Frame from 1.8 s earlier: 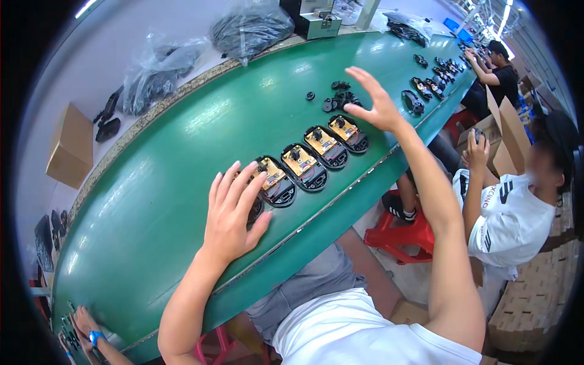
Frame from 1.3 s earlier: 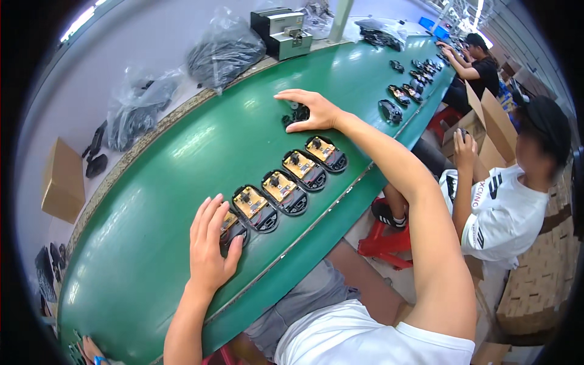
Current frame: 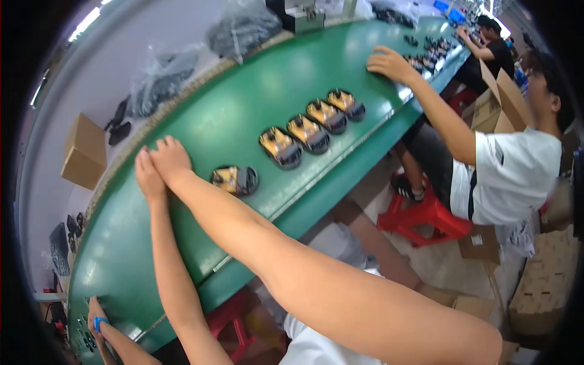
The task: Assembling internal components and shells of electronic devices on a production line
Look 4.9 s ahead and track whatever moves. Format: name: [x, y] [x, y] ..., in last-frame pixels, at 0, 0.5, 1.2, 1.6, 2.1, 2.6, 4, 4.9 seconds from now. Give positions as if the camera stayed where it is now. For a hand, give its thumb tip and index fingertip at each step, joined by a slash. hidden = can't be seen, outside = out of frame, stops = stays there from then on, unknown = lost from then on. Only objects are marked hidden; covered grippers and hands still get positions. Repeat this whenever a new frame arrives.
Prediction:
pile of black scroll wheels: hidden hidden [240, 188] [233, 191] [224, 196] hidden hidden [235, 205]
mouse base with circuit board: [235, 180] [258, 128] stops
left hand: [139, 157]/[143, 151] [187, 171]/[192, 161] [245, 196]/[222, 158] [257, 202]/[244, 172] [281, 222]/[252, 228] [286, 263]/[298, 244] [206, 231]/[201, 231] [161, 276]/[155, 278]
right hand: [150, 162]/[149, 157] [198, 191]/[193, 183] [230, 194]/[225, 185] [230, 212]/[219, 202] [217, 206]/[217, 200] [212, 210]/[212, 204] [221, 236]/[225, 234] [233, 217]/[223, 218]

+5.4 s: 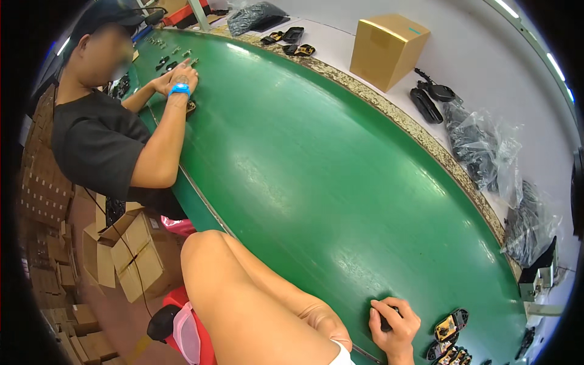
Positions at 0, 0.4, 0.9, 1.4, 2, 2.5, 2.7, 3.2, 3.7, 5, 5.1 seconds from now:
pile of black scroll wheels: [387, 317] [389, 317] [390, 318] [396, 316] hidden hidden hidden hidden hidden [413, 315] [416, 304]
left hand: [299, 216]/[295, 201] [300, 208]/[298, 192] [342, 197]/[347, 180] [299, 298]/[298, 311] [300, 336]/[302, 357] [316, 333]/[317, 355] [322, 334]/[322, 356] [326, 348]/outside [316, 348]/outside [349, 351]/[363, 350] [367, 333]/[394, 324]
right hand: [373, 310]/[374, 305] [379, 309]/[381, 303] [381, 309]/[383, 304] [385, 311]/[387, 305] [392, 314]/[396, 309] [397, 324]/[401, 317] [397, 325]/[402, 318] [404, 323]/[406, 314] [406, 324]/[409, 317] [407, 299]/[411, 295] [413, 290]/[413, 286]

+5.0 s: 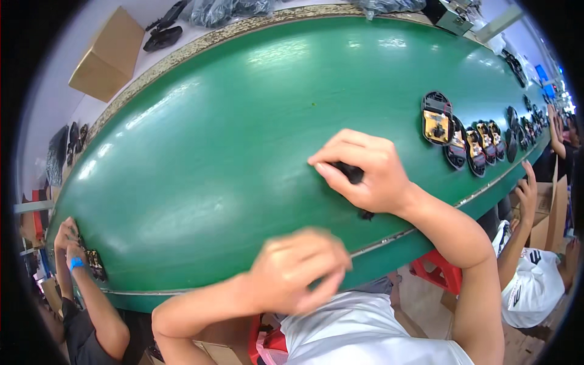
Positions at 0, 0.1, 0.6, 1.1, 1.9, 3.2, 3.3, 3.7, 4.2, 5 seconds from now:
pile of black scroll wheels: [349, 172] [337, 160] [368, 132] [375, 127] [324, 194] [315, 199] [315, 200] [313, 200] stops
left hand: [337, 273]/[346, 260] [338, 235]/[339, 204] [376, 206]/[360, 149] [387, 205]/[384, 186] [294, 217]/[294, 205] [288, 213]/[291, 196] [288, 213]/[291, 196] [286, 212]/[288, 197] [279, 208]/[278, 203] [281, 205]/[282, 192]
right hand: [321, 167]/[318, 160] [310, 156]/[308, 151] [349, 102]/[338, 106] [349, 106]/[341, 112] [307, 202]/[304, 190] [305, 209]/[294, 184] [306, 209]/[294, 184] [306, 208]/[291, 185] [306, 207]/[291, 184] [303, 207]/[297, 185]

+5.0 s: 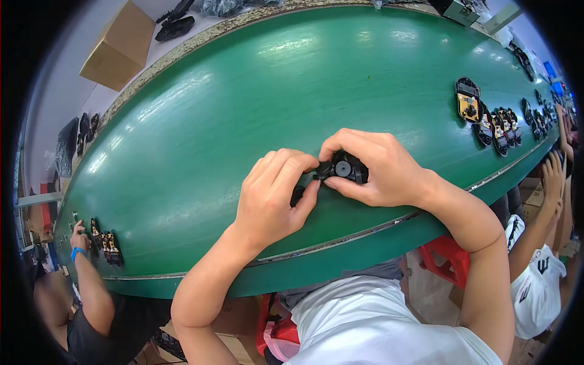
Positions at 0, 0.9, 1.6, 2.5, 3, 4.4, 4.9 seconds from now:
pile of black scroll wheels: [340, 171] [355, 166] [360, 157] [359, 156] [349, 154] [354, 144] [355, 159]
left hand: [309, 181]/[312, 166] [327, 185]/[326, 170] [334, 177]/[328, 159] [342, 181]/[329, 154] [344, 184]/[322, 145] [186, 114]/[161, 112] [302, 147]/[278, 113]
right hand: [333, 182]/[328, 158] [345, 180]/[336, 156] [350, 169]/[342, 149] [351, 164]/[341, 146] [351, 162]/[334, 140] [353, 147]/[343, 129] [356, 165]/[342, 146]

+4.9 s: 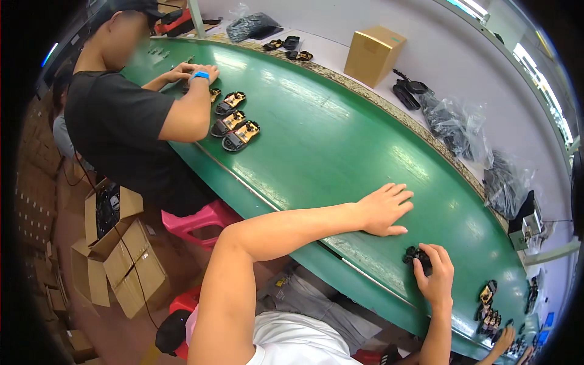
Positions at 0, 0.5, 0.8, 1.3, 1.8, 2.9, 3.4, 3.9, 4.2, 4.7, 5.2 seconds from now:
pile of black scroll wheels: [419, 259] [421, 265] [421, 270] [413, 254] [389, 240] [394, 244] [399, 248] [413, 250] [424, 251] [431, 256] [426, 263]
mouse base with circuit board: [241, 136] [241, 136] [241, 136] [241, 136] [241, 136] [254, 150] [349, 225] [356, 226] [387, 242] [400, 256] [406, 256]
mouse base with circuit board: [228, 123] [228, 123] [228, 123] [228, 123] [228, 123] [244, 135] [345, 196] [355, 200] stops
mouse base with circuit board: [230, 102] [230, 102] [230, 102] [230, 102] [230, 102] [246, 112] [344, 159] [364, 170] stops
mouse base with circuit board: [213, 96] [213, 96] [213, 96] [213, 96] [213, 96] [218, 110] [305, 152] [315, 155] stops
black scroll wheel: hidden hidden hidden hidden hidden hidden hidden hidden hidden [429, 245] [412, 254]
left hand: [401, 231]/[408, 205] [400, 243]/[413, 218] [400, 244]/[413, 220] [392, 205]/[396, 193] [246, 124]/[235, 100] [254, 115]/[236, 101] [353, 197]/[349, 157] [321, 243]/[367, 206] [363, 262]/[397, 226] [390, 261]/[410, 238] [400, 261]/[416, 249]
right hand: [418, 262]/[423, 248] [416, 279]/[429, 259] [409, 296]/[445, 259] [398, 262]/[410, 239] [371, 250]/[377, 232] [381, 248]/[385, 239] [393, 248]/[395, 238] [406, 248]/[412, 236] [416, 249]/[422, 239] [422, 251]/[429, 237] [408, 256]/[417, 255]

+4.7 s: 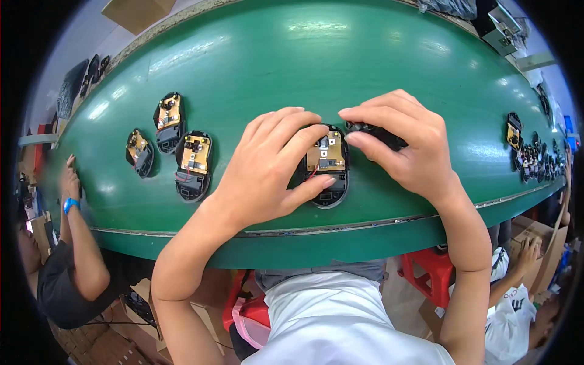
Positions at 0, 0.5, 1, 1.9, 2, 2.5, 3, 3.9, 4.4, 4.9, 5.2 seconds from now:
pile of black scroll wheels: [379, 134] [378, 151] stops
mouse base with circuit board: [193, 165] [193, 165] [193, 165] [193, 165] [193, 165] [193, 165] [193, 165] [193, 165] [208, 169] [209, 166] [260, 154]
black scroll wheel: [354, 127] [326, 170] [326, 160] [325, 145] [324, 144] [324, 143] [324, 142] [335, 143] stops
black scroll wheel: hidden hidden hidden hidden hidden hidden hidden hidden [367, 117] [388, 90] [395, 90]
left hand: [321, 178]/[323, 130] [326, 179]/[329, 153] [319, 164]/[320, 134] [314, 147]/[314, 132] [314, 146]/[313, 133] [314, 148]/[309, 139] [314, 147]/[309, 138] [205, 142]/[195, 124] [210, 137]/[204, 132] [206, 165]/[207, 131] [254, 155]/[245, 129]
right hand: [356, 137]/[350, 110] [328, 170]/[344, 157] [336, 169]/[323, 141] [336, 151]/[337, 134] [336, 150]/[337, 134] [339, 151]/[338, 139] [339, 142]/[336, 129] [399, 111]/[397, 93] [373, 128]/[367, 109] [386, 96]/[379, 81] [401, 87]/[376, 84]

